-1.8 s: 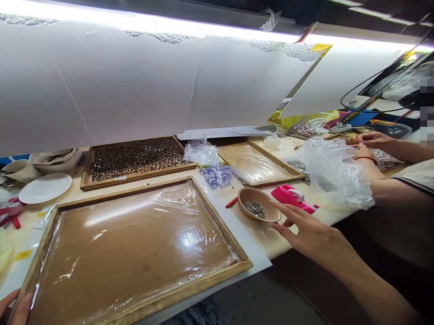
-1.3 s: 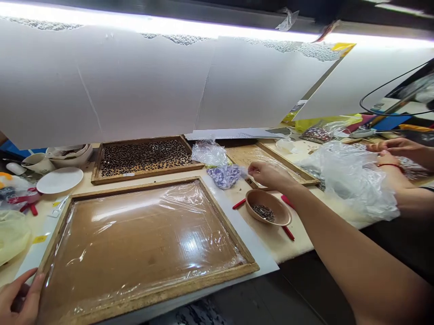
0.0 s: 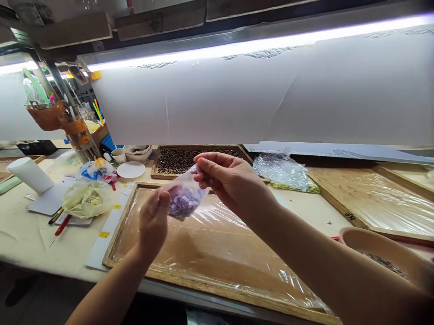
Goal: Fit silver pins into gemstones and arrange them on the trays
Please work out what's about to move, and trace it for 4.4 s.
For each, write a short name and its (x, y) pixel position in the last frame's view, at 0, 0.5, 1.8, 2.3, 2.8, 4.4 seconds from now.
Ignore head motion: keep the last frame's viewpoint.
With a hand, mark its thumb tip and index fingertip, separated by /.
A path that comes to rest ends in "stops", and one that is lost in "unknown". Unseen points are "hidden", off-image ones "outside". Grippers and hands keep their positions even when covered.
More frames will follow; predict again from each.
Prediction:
clear plastic bag of purple gemstones: (184, 196) (173, 214) (93, 211) (94, 214) (98, 209) (94, 213)
left hand: (170, 193)/(179, 186) (169, 184)/(177, 189) (96, 175)/(91, 182) (107, 181)/(100, 194) (88, 188)/(75, 193) (98, 211)/(96, 205)
right hand: (195, 162)/(197, 162) (180, 186)/(176, 185) (98, 195)/(98, 195) (93, 195)/(104, 196) (119, 200)/(113, 189) unknown

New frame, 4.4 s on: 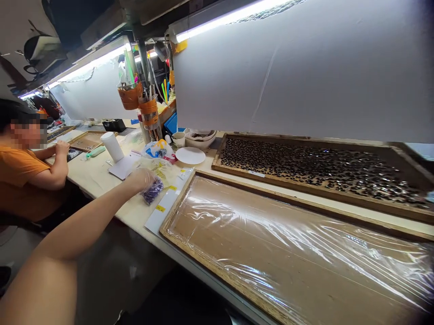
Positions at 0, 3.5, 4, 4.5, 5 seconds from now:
handful of purple gemstones: hidden hidden (139, 169) (226, 188) (253, 216)
left hand: (156, 184)/(154, 179) (157, 171)/(149, 172) (150, 166)/(144, 169) (237, 185)/(237, 185) (265, 206)/(263, 208)

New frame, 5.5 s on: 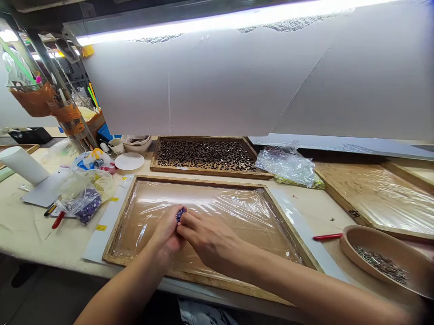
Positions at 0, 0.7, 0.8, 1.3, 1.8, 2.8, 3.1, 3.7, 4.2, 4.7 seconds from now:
handful of purple gemstones: (180, 215) (142, 183) (142, 182) (136, 182) (129, 181) (132, 182) (135, 186) (137, 185) (130, 181) (129, 181)
left hand: (188, 205)/(181, 211) (150, 181)/(146, 181) (149, 180)/(146, 181) (142, 179)/(139, 180) (135, 176)/(132, 178) (138, 178)/(135, 180) (141, 183)/(140, 183) (143, 178)/(142, 180) (136, 176)/(133, 178) (135, 176)/(133, 178)
right hand: (189, 236)/(182, 238) (180, 200)/(179, 201) (177, 195)/(178, 196) (163, 190)/(164, 191) (145, 182)/(142, 183) (144, 180)/(140, 182) (142, 180)/(138, 181) (138, 177)/(142, 180) (145, 179)/(145, 180) (147, 186)/(149, 188)

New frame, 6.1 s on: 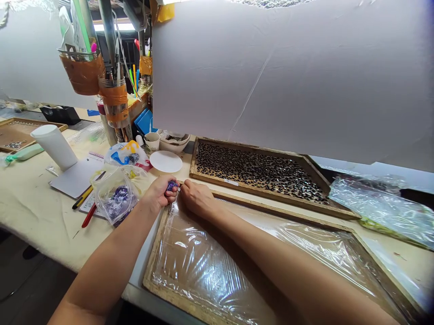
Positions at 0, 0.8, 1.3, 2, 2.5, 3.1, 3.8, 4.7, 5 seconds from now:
left hand: (178, 181)/(176, 183) (180, 182)/(178, 184) (182, 183)/(180, 185) (177, 181)/(176, 182) (178, 182)/(177, 182) (179, 183)/(177, 182) (185, 184)/(185, 188) (186, 186)/(188, 189) (179, 182)/(181, 184)
right hand: (184, 191)/(183, 193) (185, 183)/(182, 184) (183, 188)/(178, 188) (189, 190)/(186, 192) (186, 194)/(184, 191) (182, 198)/(183, 195) (187, 188)/(181, 187) (190, 189)/(189, 189) (194, 190)/(192, 190)

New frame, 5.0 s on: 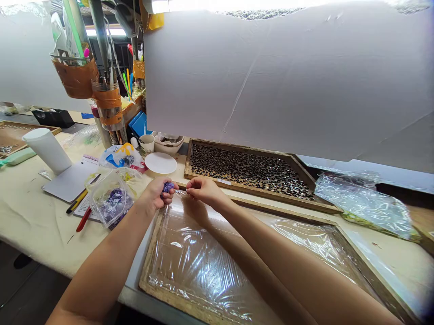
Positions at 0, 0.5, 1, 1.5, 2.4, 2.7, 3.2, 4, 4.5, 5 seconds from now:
handful of purple gemstones: (167, 188) (168, 187) (169, 187) (169, 187) (169, 189) (171, 189) (176, 196) (173, 191) stops
left hand: (174, 183)/(176, 185) (173, 183)/(176, 186) (173, 183)/(176, 185) (174, 184)/(176, 186) (175, 184)/(177, 187) (178, 184)/(179, 188) (183, 190)/(184, 192) (180, 187)/(181, 189) stops
right hand: (189, 191)/(186, 190) (183, 192)/(180, 193) (187, 192)/(184, 193) (187, 192)/(182, 191) (185, 199)/(185, 202) (188, 196)/(188, 201) (183, 194)/(176, 193) (191, 190)/(190, 191) stops

